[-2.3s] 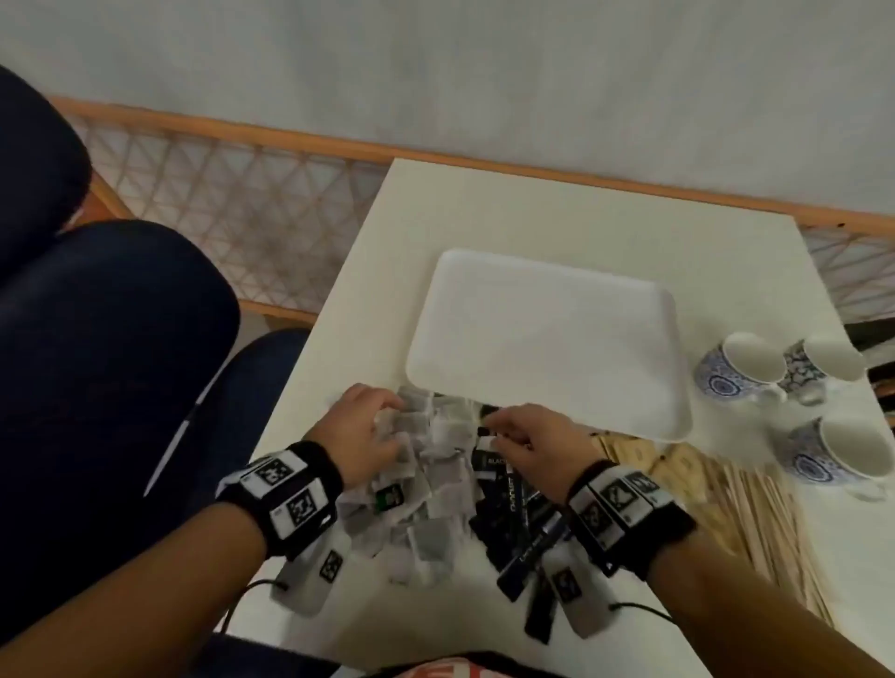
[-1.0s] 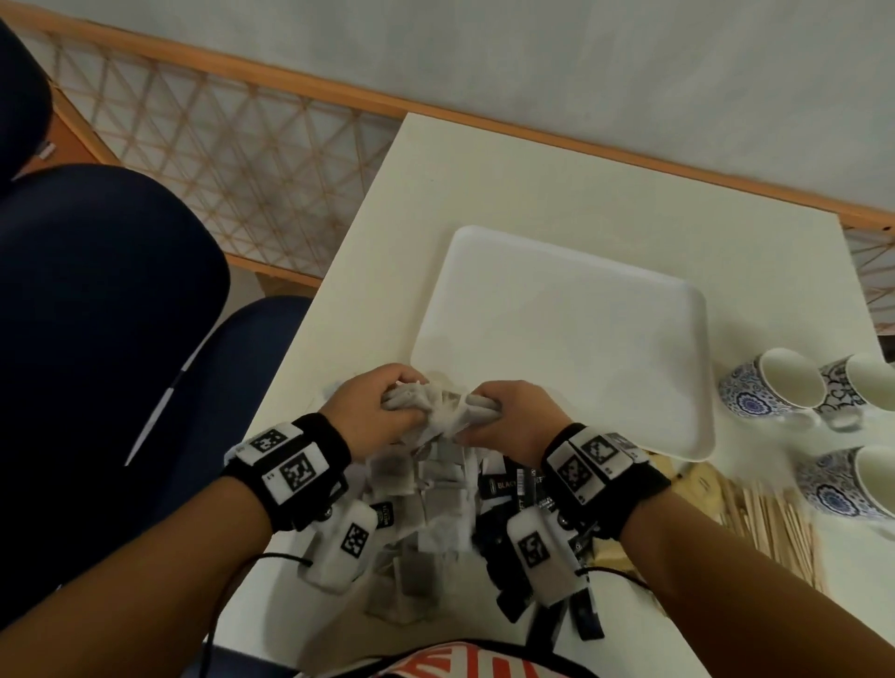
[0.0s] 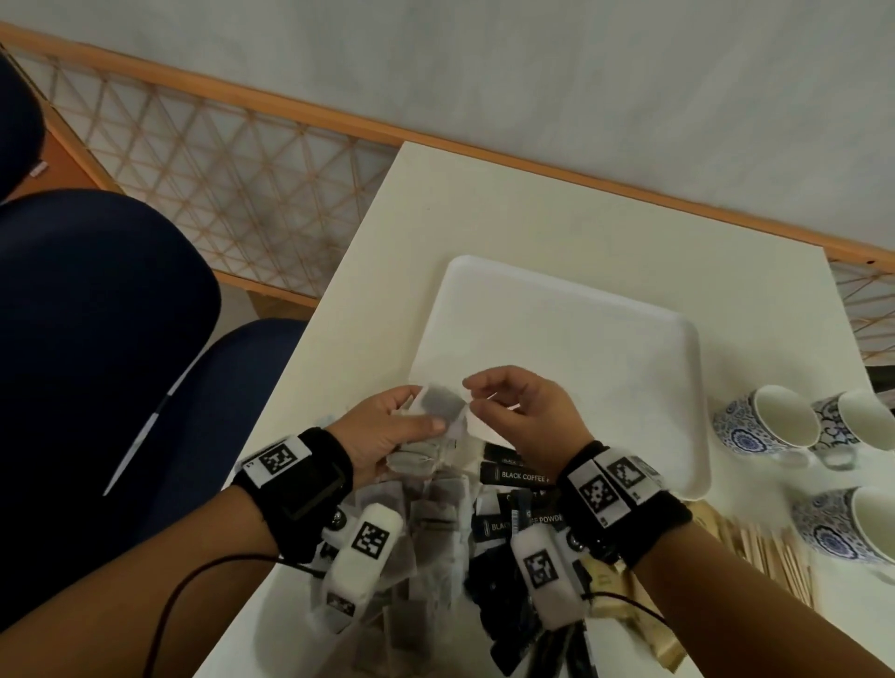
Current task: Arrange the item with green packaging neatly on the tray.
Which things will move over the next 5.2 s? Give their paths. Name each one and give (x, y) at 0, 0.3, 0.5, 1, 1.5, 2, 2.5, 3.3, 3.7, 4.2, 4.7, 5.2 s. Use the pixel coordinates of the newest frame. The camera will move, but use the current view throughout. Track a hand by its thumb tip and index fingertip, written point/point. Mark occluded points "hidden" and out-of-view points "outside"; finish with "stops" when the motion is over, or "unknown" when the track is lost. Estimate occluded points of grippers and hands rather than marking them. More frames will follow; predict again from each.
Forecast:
stack of white tea bags: (428, 431) (433, 426) (435, 426) (424, 430) (425, 435) (444, 416) (444, 358) (457, 314) (459, 319) (452, 322) (448, 319) (454, 312)
green-tagged tea bag: hidden hidden hidden (462, 396) (471, 396) (483, 385) (492, 299) (472, 264) (475, 254) stops
green-tagged tea bag: hidden hidden hidden hidden hidden hidden hidden hidden (470, 285) (502, 287) (498, 302) (498, 287)
left hand: (445, 424)/(452, 404) (467, 420)/(458, 401) (458, 406)/(461, 398) (438, 382)/(439, 391) (445, 398)/(465, 380) (469, 384)/(467, 383) (452, 354)/(463, 331) (457, 309)/(464, 290) (467, 304)/(469, 291) (461, 311)/(464, 297) (459, 307)/(459, 292) (462, 305)/(458, 281)
right hand: (470, 401)/(464, 385) (446, 404)/(451, 391) (454, 405)/(454, 392) (480, 400)/(485, 400) (487, 397)/(488, 394) (498, 348)/(482, 350) (500, 294)/(482, 288) (484, 243)/(478, 239) (471, 292)/(467, 280) (500, 317)/(495, 309) (493, 297)/(501, 296) (496, 289)/(494, 272)

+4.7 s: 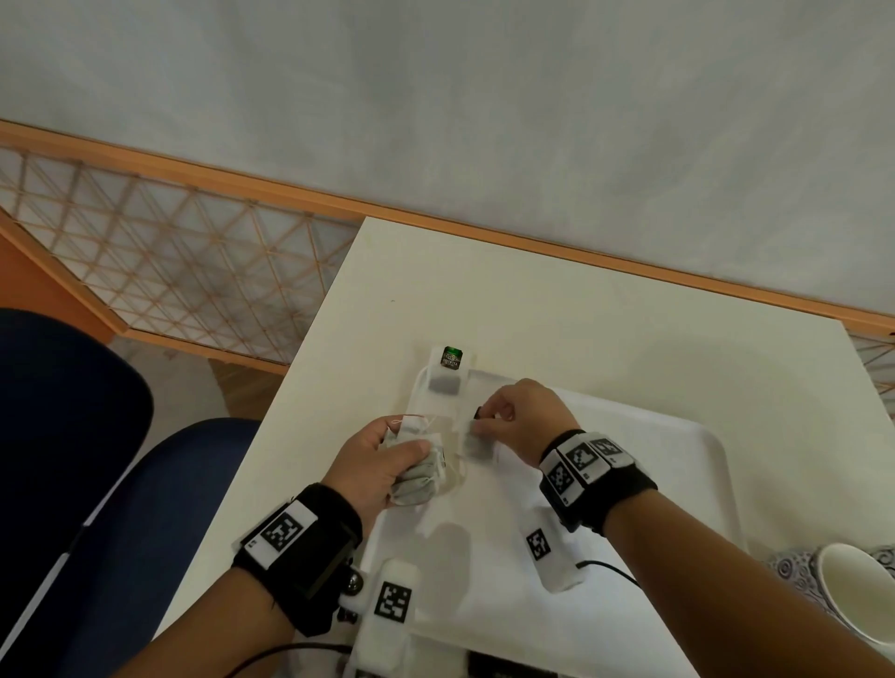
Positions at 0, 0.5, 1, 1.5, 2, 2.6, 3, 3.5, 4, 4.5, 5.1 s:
stack of white tea bags: (417, 461) (423, 452) (436, 459) (431, 459) (419, 448) (430, 441) (439, 448) (429, 452) (436, 457) (410, 451) (395, 424)
green-tagged tea bag: (478, 433) (478, 422) (464, 414) (459, 426) (471, 399) (482, 372) (482, 362) stops
green-tagged tea bag: hidden hidden hidden hidden hidden hidden hidden (468, 399) (460, 419) (454, 388) (439, 379)
left hand: (429, 444)/(429, 424) (433, 443)/(427, 409) (454, 426)/(451, 429) (452, 419)/(449, 430) (425, 440)/(430, 415) (439, 436)/(437, 405) (446, 442)/(447, 399) (434, 431)/(442, 403) (461, 423)/(462, 412) (418, 430)/(424, 408) (394, 426)/(393, 386)
right hand: (473, 420)/(483, 417) (476, 416)/(472, 394) (466, 394)/(484, 334) (458, 428)/(455, 420) (484, 389)/(474, 387) (496, 355)/(492, 349) (442, 403)/(450, 406) (475, 385)/(479, 390) (468, 401)/(460, 398) (471, 381)/(466, 381) (452, 363)/(448, 363)

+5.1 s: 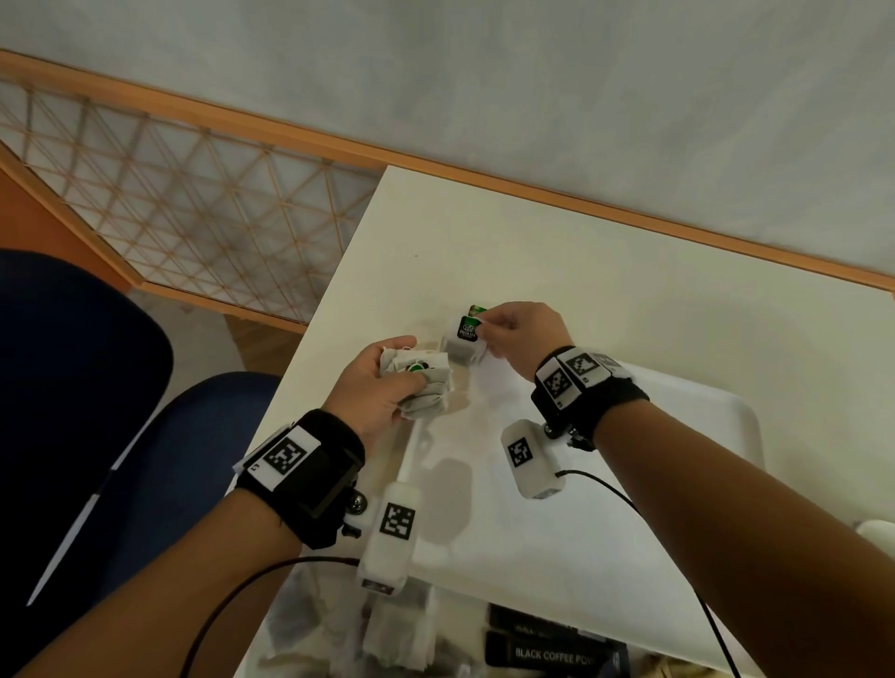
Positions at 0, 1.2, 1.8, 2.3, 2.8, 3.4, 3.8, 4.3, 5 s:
stack of white tea bags: (421, 382) (447, 390) (454, 396) (448, 389) (427, 370) (450, 379) (434, 391) (393, 363) (436, 380)
green-tagged tea bag: hidden (482, 375) (477, 366) (493, 367) (503, 356) (505, 340) hidden hidden (510, 329)
green-tagged tea bag: hidden hidden hidden (457, 364) (434, 352) (457, 366) (469, 365) (453, 354) (465, 336)
green-tagged tea bag: hidden hidden hidden hidden hidden hidden hidden (398, 361) (465, 375)
left hand: (420, 384)/(419, 343) (459, 380)/(458, 354) (474, 369)/(492, 375) (466, 379)/(472, 366) (441, 361)/(445, 359) (456, 377)/(460, 363) (462, 384)/(465, 375) (398, 365)/(399, 333) (456, 384)/(456, 363)
right hand: (480, 323)/(474, 322) (491, 381)/(487, 360) (475, 385)/(485, 364) (509, 361)/(500, 333) (518, 344)/(510, 337) (520, 322)/(522, 320) (479, 350)/(475, 349) (465, 338)/(460, 339) (468, 359)/(466, 358)

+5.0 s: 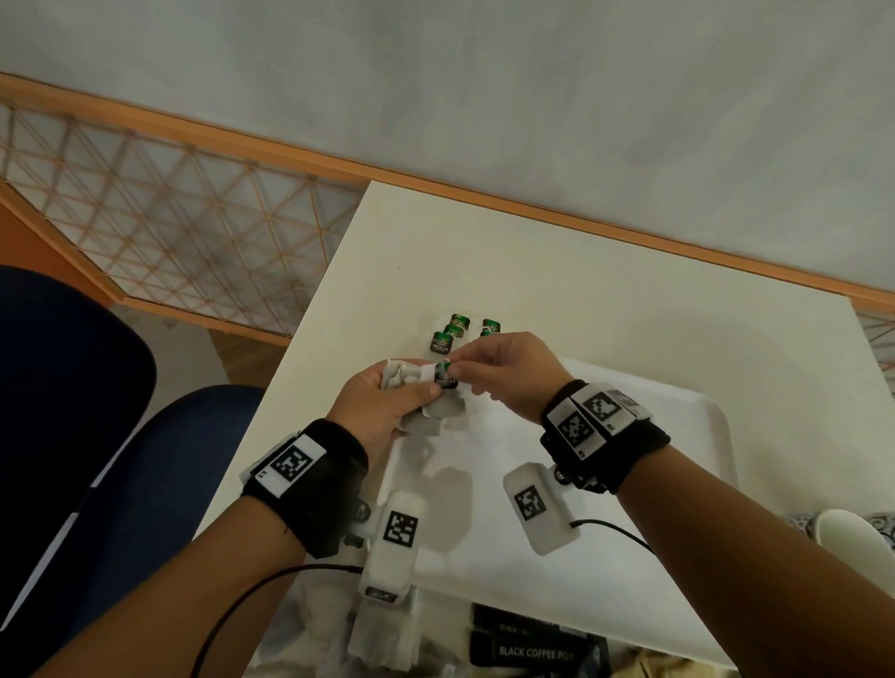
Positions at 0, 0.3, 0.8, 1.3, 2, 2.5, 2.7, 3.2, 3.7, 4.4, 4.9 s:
stack of white tea bags: (418, 386) (417, 389) (418, 381) (434, 384) (382, 374) (387, 373) (408, 376) (433, 392) (389, 370) (408, 376) (403, 386)
green-tagged tea bag: (445, 379) (473, 377) (490, 348) stops
green-tagged tea bag: hidden (430, 392) (431, 378) (449, 382) (439, 391) (441, 367) (447, 356) stops
green-tagged tea bag: hidden hidden hidden hidden hidden hidden hidden (476, 362) (485, 388) (491, 361) (491, 361)
left hand: (438, 390)/(438, 369) (425, 396)/(428, 367) (424, 378)/(421, 362) (439, 382)/(437, 367) (404, 373)/(400, 360) (394, 366)/(391, 349) (408, 363)/(402, 350) (434, 379)/(435, 363) (392, 363)/(387, 337) (408, 378)/(405, 346) (391, 368)/(389, 350)
right hand: (449, 365)/(447, 364) (479, 361)/(476, 361) (501, 341)/(509, 331) (500, 371)/(510, 357) (453, 377)/(447, 376) (456, 348)/(454, 343) (464, 358)/(453, 329) (481, 359)/(477, 353) (489, 376)/(487, 370) (504, 345)/(496, 332) (430, 377)/(426, 369)

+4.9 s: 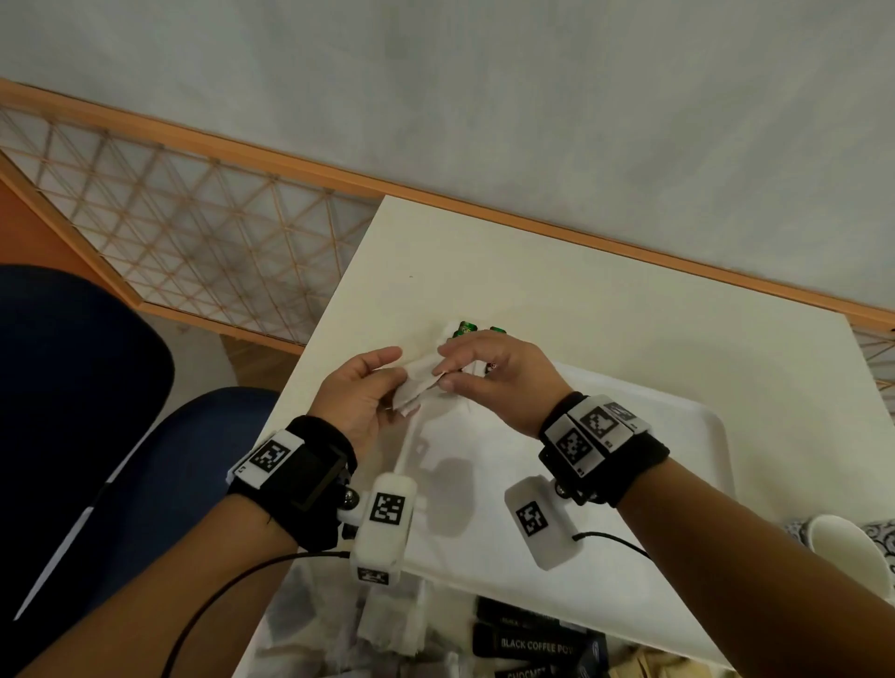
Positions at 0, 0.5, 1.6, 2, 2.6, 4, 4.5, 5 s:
green-tagged tea bag: (424, 382) (441, 401) (449, 372) stops
green-tagged tea bag: hidden (344, 366) (493, 399) (492, 386) (490, 375) stops
bunch of green-tagged tea bags: hidden hidden hidden hidden hidden outside outside (393, 648)
left hand: (402, 369)/(401, 352) (334, 357)/(329, 329) (426, 392)/(444, 370) (419, 382)/(430, 362) (432, 380)/(438, 363) outside outside (411, 574)/(442, 615)
right hand: (440, 377)/(437, 369) (446, 381)/(433, 382) (500, 392)/(487, 388) (501, 369)/(507, 355) (493, 397)/(520, 373) outside outside outside/(367, 652)

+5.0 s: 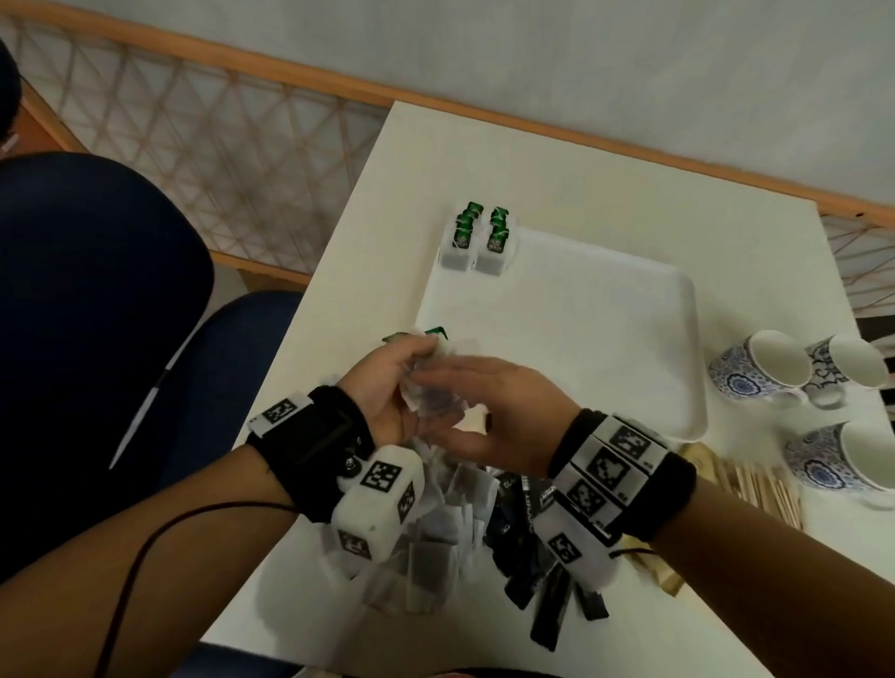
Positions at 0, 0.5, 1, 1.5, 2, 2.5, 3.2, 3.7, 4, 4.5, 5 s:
bunch of green-tagged tea bags: (431, 380) (459, 353) (445, 339) (431, 304) (427, 284) (434, 297) (429, 282) (437, 279) (431, 277) (414, 271) (406, 267)
green-tagged tea bag: hidden (462, 338) (475, 268) (454, 266) (453, 247) (453, 231) stops
green-tagged tea bag: hidden hidden (457, 309) (440, 280) (437, 260) (455, 247) (493, 254) (492, 236) stops
green-tagged tea bag: hidden hidden (466, 327) (451, 298) (448, 282) (458, 292) (451, 277) (463, 275) (473, 289) (453, 295) hidden
left hand: (441, 342)/(465, 366) (474, 381)/(477, 365) (464, 333)/(463, 334) (449, 303)/(444, 302) (454, 285)/(442, 283) (457, 299)/(453, 285) (444, 283)/(444, 263) (460, 280)/(458, 258) (454, 283)/(453, 261) (442, 275)/(437, 256) (433, 271)/(426, 249)
right hand: (430, 426)/(414, 376) (458, 329)/(453, 307) (490, 258)/(485, 246) (464, 256)/(455, 252) (459, 226)/(455, 219) (461, 241)/(462, 237) (500, 244)/(500, 241) (465, 255)/(462, 257) (475, 265)/(473, 271) (462, 290)/(451, 280) (453, 287)/(422, 262)

